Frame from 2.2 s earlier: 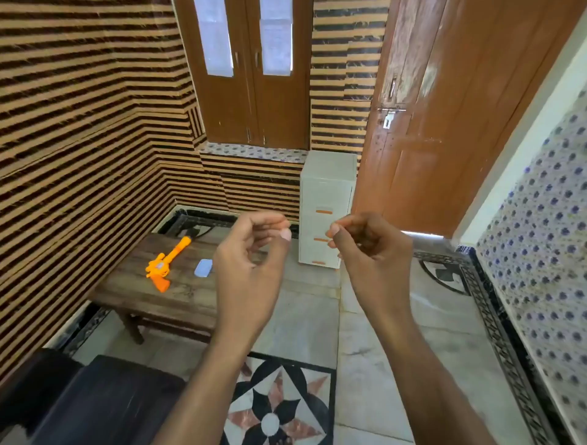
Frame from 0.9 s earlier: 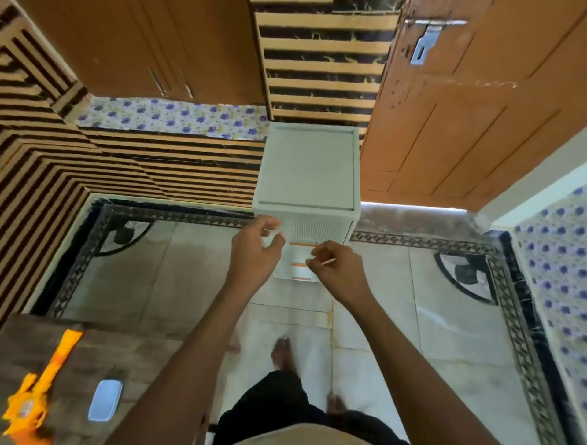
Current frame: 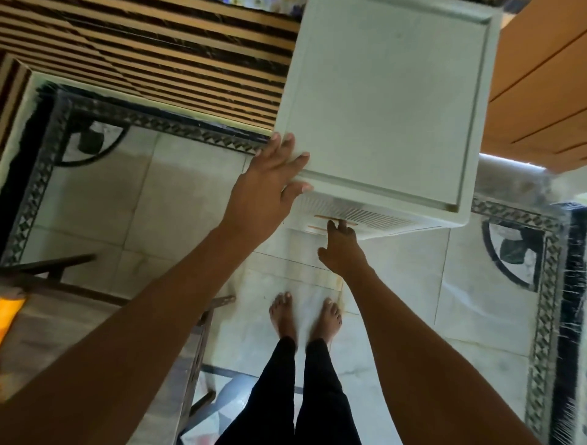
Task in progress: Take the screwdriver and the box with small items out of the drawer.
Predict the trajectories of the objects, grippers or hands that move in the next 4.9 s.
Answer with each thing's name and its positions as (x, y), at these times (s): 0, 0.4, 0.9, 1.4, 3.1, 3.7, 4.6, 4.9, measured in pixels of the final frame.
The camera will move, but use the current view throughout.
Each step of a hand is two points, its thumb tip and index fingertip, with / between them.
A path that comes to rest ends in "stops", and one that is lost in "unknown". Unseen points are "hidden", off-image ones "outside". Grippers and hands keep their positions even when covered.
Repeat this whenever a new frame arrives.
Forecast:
ribbed drawer flap with orange handle: (353, 212) (346, 247) (353, 246) (355, 213) stops
yellow screwdriver: hidden hidden hidden hidden (319, 233) (349, 250) (341, 126) (346, 144)
cream plastic box with small items: hidden hidden hidden hidden (376, 243) (427, 278) (422, 136) (421, 137)
left hand: (307, 182)/(301, 154) (307, 183)/(303, 153) (294, 189)/(298, 161) (293, 195)/(294, 172) (310, 241)/(311, 236) (348, 267)/(345, 256) (346, 136)/(328, 140) (328, 150)/(319, 138)
right hand: (324, 253)/(332, 226) (337, 314)/(330, 297) (354, 293)/(349, 285) (359, 234)/(375, 232) (372, 265)/(380, 262) (431, 310)/(440, 317) (426, 174)/(415, 189) (368, 233)/(363, 221)

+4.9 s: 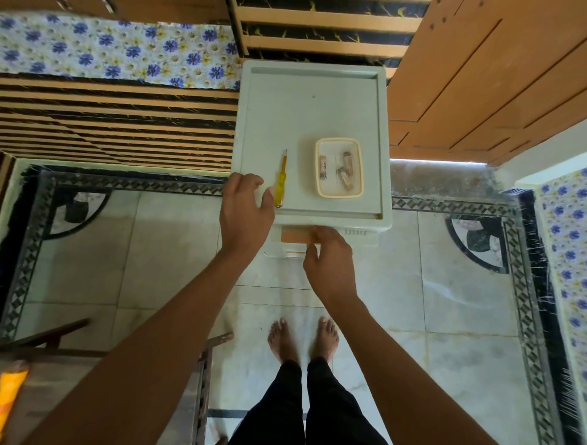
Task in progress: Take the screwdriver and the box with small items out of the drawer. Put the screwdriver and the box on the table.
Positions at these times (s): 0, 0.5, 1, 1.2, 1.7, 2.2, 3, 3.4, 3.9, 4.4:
ribbed drawer flap with orange handle: (305, 235) (308, 268) (308, 257) (307, 237) stops
yellow screwdriver: (282, 181) (282, 181) (282, 181) (282, 181) (282, 181) (282, 181) (288, 179) (224, 236) outside outside
cream plastic box with small items: (339, 168) (339, 168) (339, 168) (339, 168) (339, 168) (339, 168) (331, 171) (274, 203) (114, 414) outside
left hand: (269, 190)/(261, 182) (268, 222)/(255, 193) (263, 228)/(256, 192) (247, 224)/(254, 189) (244, 222)/(254, 191) (256, 230)/(256, 195) (288, 195)/(283, 196) (240, 256)/(231, 265) outside outside
right hand: (315, 247)/(310, 238) (329, 298)/(316, 296) (309, 312)/(310, 297) (306, 277)/(315, 259) (303, 244)/(333, 245) (338, 239)/(335, 238) (340, 183)/(355, 192) (296, 223)/(308, 209) (142, 444)/(147, 399) outside

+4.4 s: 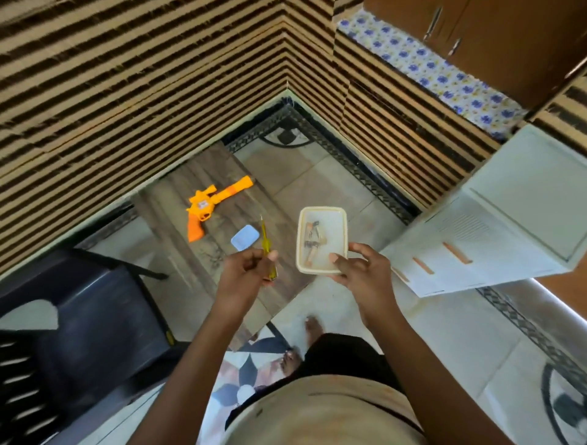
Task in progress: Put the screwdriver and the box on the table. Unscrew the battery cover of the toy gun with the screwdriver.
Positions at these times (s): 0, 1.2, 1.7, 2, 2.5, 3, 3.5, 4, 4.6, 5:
yellow screwdriver: (266, 245) (208, 239) (209, 238) (209, 206) (211, 199) (240, 216) (241, 217) (236, 219) (182, 244) (209, 232)
cream plastic box with small items: (322, 239) (245, 260) (252, 258) (242, 233) (223, 221) (270, 248) (271, 253) (264, 254) stops
left hand: (274, 255)/(276, 262) (207, 244)/(202, 254) (205, 244)/(203, 251) (202, 209)/(202, 213) (206, 201)/(201, 202) (237, 221)/(234, 221) (241, 221)/(237, 222) (234, 225)/(230, 226) (172, 248)/(165, 248) (183, 211)/(183, 207)
right hand: (333, 258)/(340, 248) (241, 280)/(249, 279) (247, 275)/(259, 276) (236, 244)/(244, 246) (215, 229)/(219, 230) (271, 259)/(269, 255) (271, 265)/(265, 264) (259, 261)/(259, 269) (178, 258)/(177, 238) (205, 234)/(203, 232)

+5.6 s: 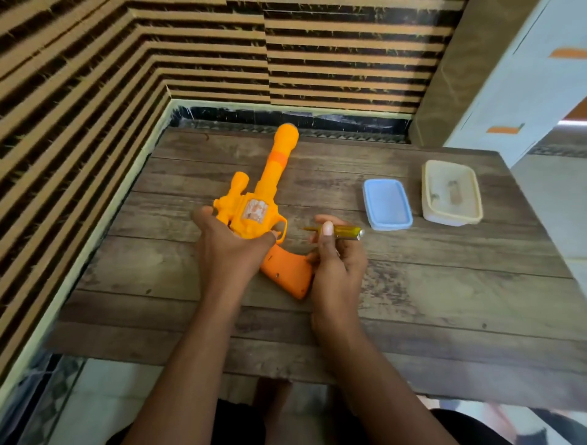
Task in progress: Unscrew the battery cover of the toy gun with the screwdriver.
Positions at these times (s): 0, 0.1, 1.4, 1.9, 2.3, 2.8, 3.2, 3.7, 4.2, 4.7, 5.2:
yellow screwdriver: (339, 231) (341, 226) (319, 218) (321, 226) (316, 233) (312, 235) (308, 238) (304, 239) stops
orange toy gun: (256, 210) (260, 207) (273, 188) (271, 188) (268, 191) (262, 191) stops
left hand: (275, 230)/(221, 210) (280, 226)/(224, 210) (292, 211)/(287, 203) (289, 210)/(286, 200) (288, 214)/(283, 206) (280, 213)/(277, 205) (285, 217)/(277, 208) (280, 215)/(272, 207) (282, 215)/(275, 208) (281, 221)/(274, 211) (282, 222)/(274, 208)
right hand: (328, 222)/(316, 220) (334, 219)/(319, 218) (304, 220)/(303, 221) (307, 233)/(309, 199) (316, 226)/(313, 201) (309, 233)/(311, 200) (316, 230)/(310, 202) (316, 224)/(308, 209) (315, 221)/(308, 206) (307, 226)/(301, 213) (307, 225)/(300, 220)

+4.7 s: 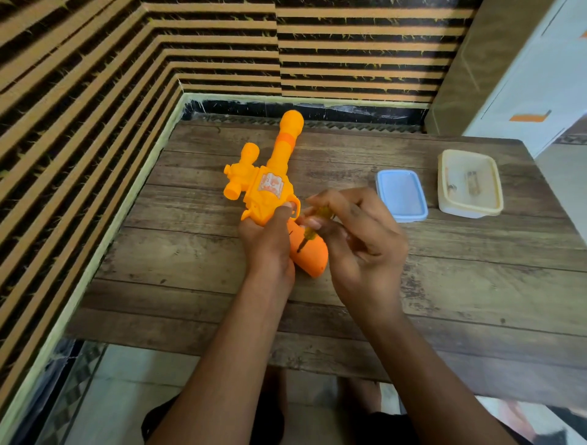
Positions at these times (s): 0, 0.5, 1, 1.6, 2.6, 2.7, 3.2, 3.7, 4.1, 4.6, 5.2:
yellow screwdriver: (313, 229) (313, 230) (310, 231) (317, 225) (321, 226) (320, 226) (317, 221) stops
right hand: (320, 219)/(313, 205) (319, 218)/(312, 212) (318, 216)/(307, 208) (333, 216)/(317, 201) (326, 206)/(324, 199) (326, 206)/(325, 197) (328, 205)/(322, 184) (333, 208)/(323, 186) (331, 207)/(321, 185) (333, 202)/(331, 189) (342, 202)/(338, 177)

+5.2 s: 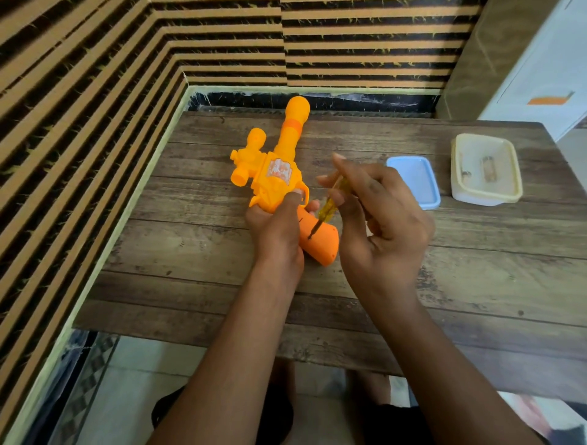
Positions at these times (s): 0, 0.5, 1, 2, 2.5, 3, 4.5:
right hand: (349, 188)/(345, 161) (329, 197)/(334, 171) (338, 193)/(339, 169) (339, 190)/(348, 160) (348, 191)/(350, 165) (348, 196)/(348, 168) (338, 196)/(337, 170)

